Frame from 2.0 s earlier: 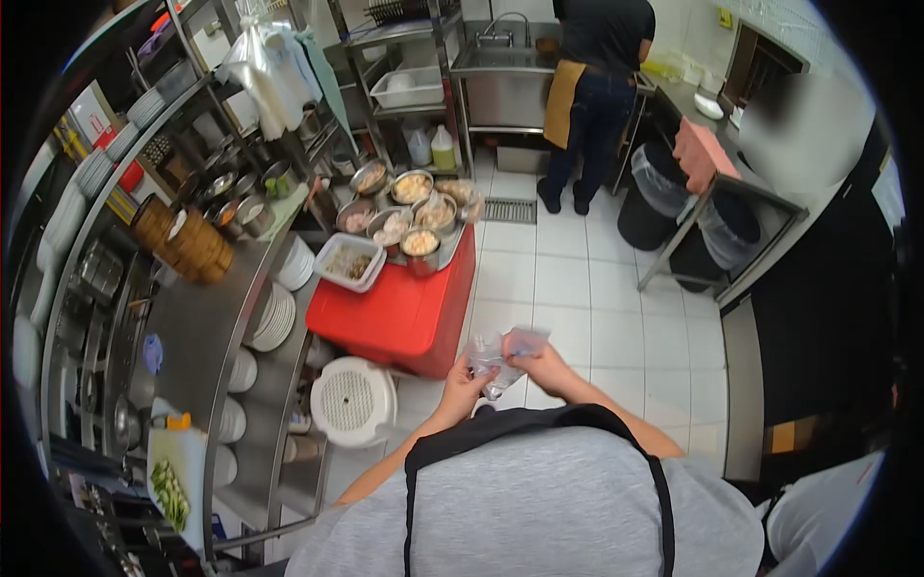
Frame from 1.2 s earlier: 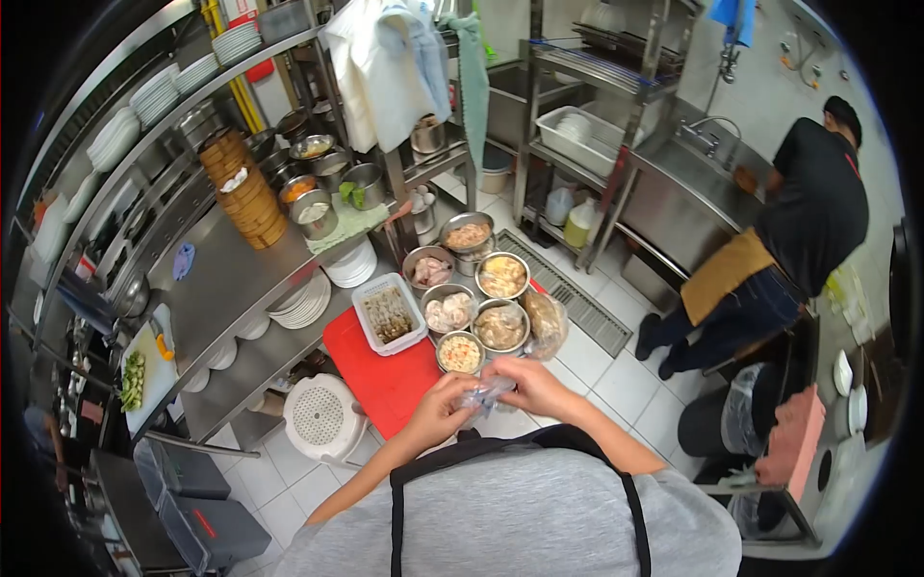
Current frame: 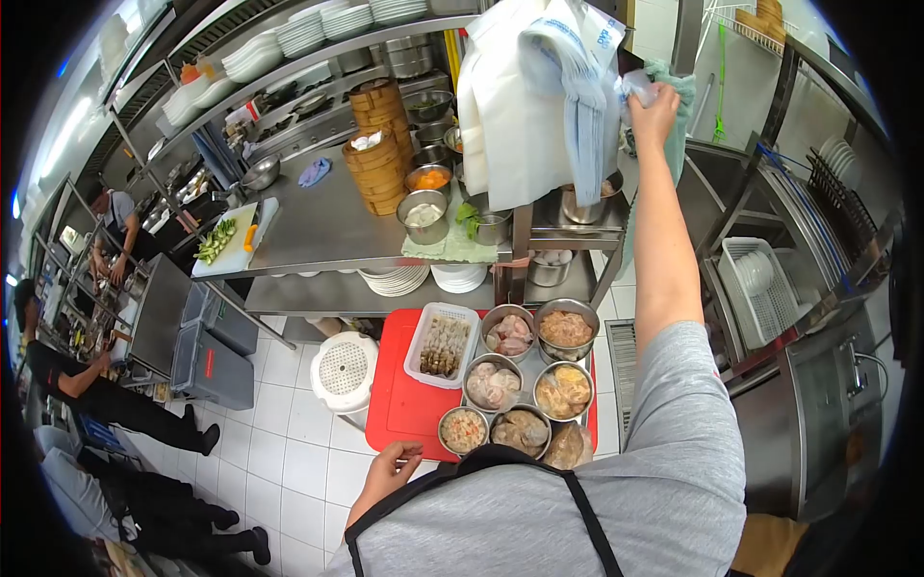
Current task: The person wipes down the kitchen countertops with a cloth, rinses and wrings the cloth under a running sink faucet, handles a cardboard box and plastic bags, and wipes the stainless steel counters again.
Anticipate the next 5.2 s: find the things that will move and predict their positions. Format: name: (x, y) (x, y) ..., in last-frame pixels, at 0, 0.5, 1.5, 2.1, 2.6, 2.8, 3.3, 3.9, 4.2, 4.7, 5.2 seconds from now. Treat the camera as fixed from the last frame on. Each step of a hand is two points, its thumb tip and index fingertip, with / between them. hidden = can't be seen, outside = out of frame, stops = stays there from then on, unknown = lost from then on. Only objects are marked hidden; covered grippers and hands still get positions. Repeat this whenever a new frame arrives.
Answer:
left hand: (417, 458)/(418, 448) (422, 456)/(422, 446) outside (278, 549)/(280, 548) (229, 522)/(233, 524) (223, 509)/(227, 511) (85, 447)/(89, 448) (53, 423)/(57, 422) (57, 415)/(63, 420) (43, 399)/(47, 404) (45, 387)/(46, 396)
right hand: (634, 91)/(653, 85) (599, 106)/(593, 94) (316, 377)/(313, 375) (352, 434)/(359, 429) (209, 403)/(213, 401) (171, 421)/(173, 421) (75, 418)/(69, 410) (61, 413)/(60, 407) (60, 399)/(63, 394) (56, 380)/(58, 373) (54, 369)/(55, 361)

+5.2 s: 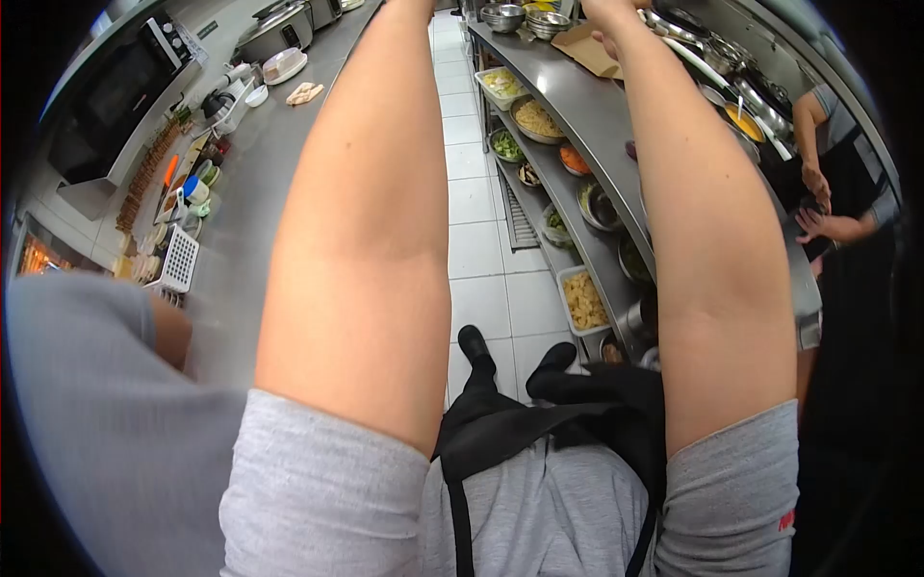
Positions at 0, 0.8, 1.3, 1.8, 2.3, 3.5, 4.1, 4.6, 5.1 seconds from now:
beige wiping cloth: (305, 94) (305, 94) (305, 94) (322, 75) (333, 49) stops
left hand: outside (382, 280)/(373, 289) (358, 68)/(350, 65) (338, 63)/(328, 61) (344, 37)/(335, 39) (228, 22)/(221, 22) (224, 21)/(218, 24) (219, 1)/(213, 4) (226, 36)/(216, 37)
right hand: outside (544, 226)/(548, 229) (386, 53)/(384, 55) (455, 101)/(459, 105) (421, 52)/(424, 54) outside outside outside outside

